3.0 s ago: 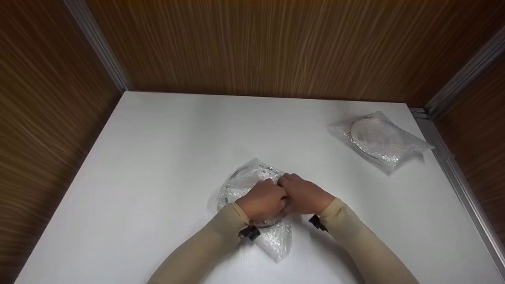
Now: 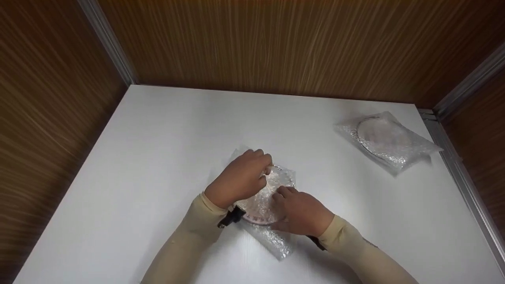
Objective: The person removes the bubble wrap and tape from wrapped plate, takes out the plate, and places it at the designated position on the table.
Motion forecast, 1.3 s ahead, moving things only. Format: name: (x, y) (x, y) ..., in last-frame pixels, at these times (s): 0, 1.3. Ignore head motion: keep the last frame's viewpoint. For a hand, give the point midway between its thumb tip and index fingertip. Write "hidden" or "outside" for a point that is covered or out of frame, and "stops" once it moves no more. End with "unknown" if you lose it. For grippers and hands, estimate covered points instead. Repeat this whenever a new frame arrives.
left hand: (268, 174) (242, 131)

